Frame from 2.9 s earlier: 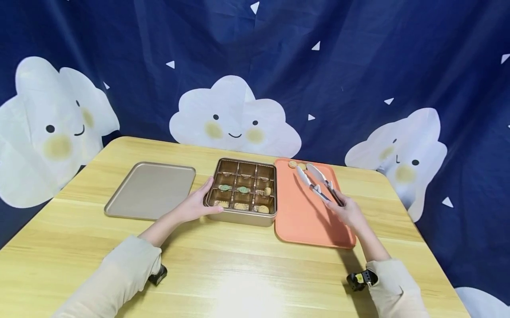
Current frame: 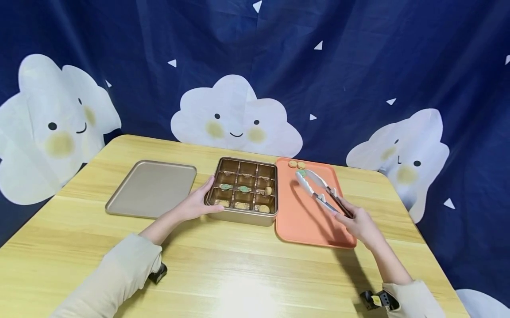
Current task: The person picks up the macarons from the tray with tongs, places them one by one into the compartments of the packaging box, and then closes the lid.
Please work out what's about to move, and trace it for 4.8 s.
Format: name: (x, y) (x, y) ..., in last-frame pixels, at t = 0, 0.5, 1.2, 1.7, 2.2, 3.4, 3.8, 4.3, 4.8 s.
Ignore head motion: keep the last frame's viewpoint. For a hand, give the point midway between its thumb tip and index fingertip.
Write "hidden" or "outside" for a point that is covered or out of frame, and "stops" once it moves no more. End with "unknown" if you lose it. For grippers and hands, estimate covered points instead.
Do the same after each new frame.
metal tongs: (325, 193) (299, 187) (311, 182) (325, 185) (320, 182) (315, 179) (289, 181) (283, 181) (314, 181)
green macaron: (302, 173) (273, 167) (265, 177) stops
yellow macaron: (301, 164) (301, 164) (301, 164) (301, 164) (301, 164) (294, 156) (261, 158) (247, 174) (247, 174)
right hand: (336, 204) (311, 197) (321, 191) (334, 191) (327, 189) (324, 189) (298, 191) (292, 189) (322, 188)

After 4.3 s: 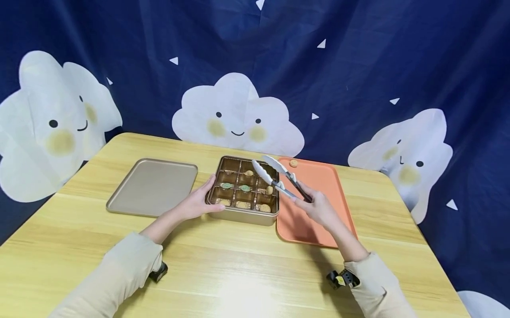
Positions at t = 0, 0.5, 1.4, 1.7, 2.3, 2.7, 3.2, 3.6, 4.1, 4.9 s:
metal tongs: (284, 180) (316, 180) (311, 178) (310, 179) (308, 177) (278, 176) (259, 179) (272, 180) (308, 188) (356, 197)
yellow macaron: (293, 163) (293, 163) (293, 163) (294, 163) (288, 155) (249, 155) (238, 164) (229, 171) stops
right hand: (294, 189) (323, 188) (318, 184) (317, 186) (316, 185) (287, 184) (269, 185) (282, 188) (317, 198) (362, 208)

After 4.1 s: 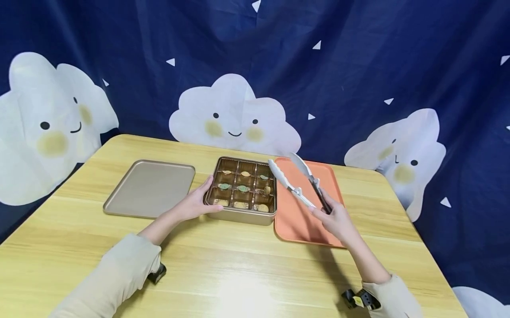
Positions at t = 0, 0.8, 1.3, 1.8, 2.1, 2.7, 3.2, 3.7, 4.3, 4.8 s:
metal tongs: (305, 187) (352, 196) (368, 202) (368, 205) (367, 204) (365, 205) (366, 206) stops
right hand: (314, 197) (358, 207) (372, 211) (368, 221) (368, 219) (369, 218) (376, 214) (363, 208) (331, 197) (285, 194)

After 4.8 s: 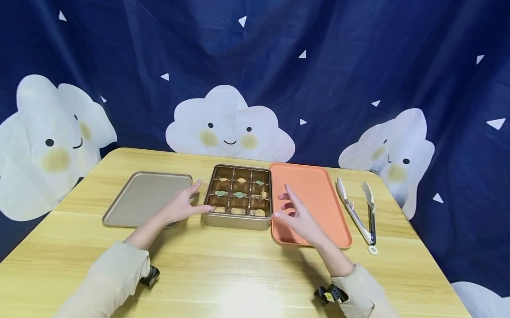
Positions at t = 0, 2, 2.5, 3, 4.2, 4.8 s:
gold metal box lid: (149, 200) (149, 200) (153, 200) (151, 201) (151, 197) (158, 180)
left hand: (202, 193) (118, 203) (119, 211) (116, 214) (111, 209) (119, 195)
right hand: (279, 198) (177, 216) (176, 215) (176, 215) (177, 211) (192, 201)

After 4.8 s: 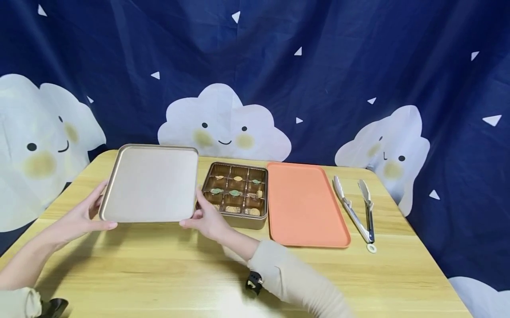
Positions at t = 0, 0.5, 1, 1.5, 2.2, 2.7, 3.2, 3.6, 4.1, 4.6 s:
gold metal box lid: (151, 184) (185, 171) (221, 165) (242, 156) (250, 157) (247, 154) (253, 153) (248, 157) (245, 167) (246, 171)
left hand: (110, 200) (144, 188) (180, 182) (203, 178) (211, 157) (205, 159) (204, 157) (194, 153) (200, 160) (203, 169)
right hand: (187, 204) (223, 194) (259, 183) (285, 160) (294, 165) (291, 163) (297, 164) (298, 171) (287, 175) (282, 176)

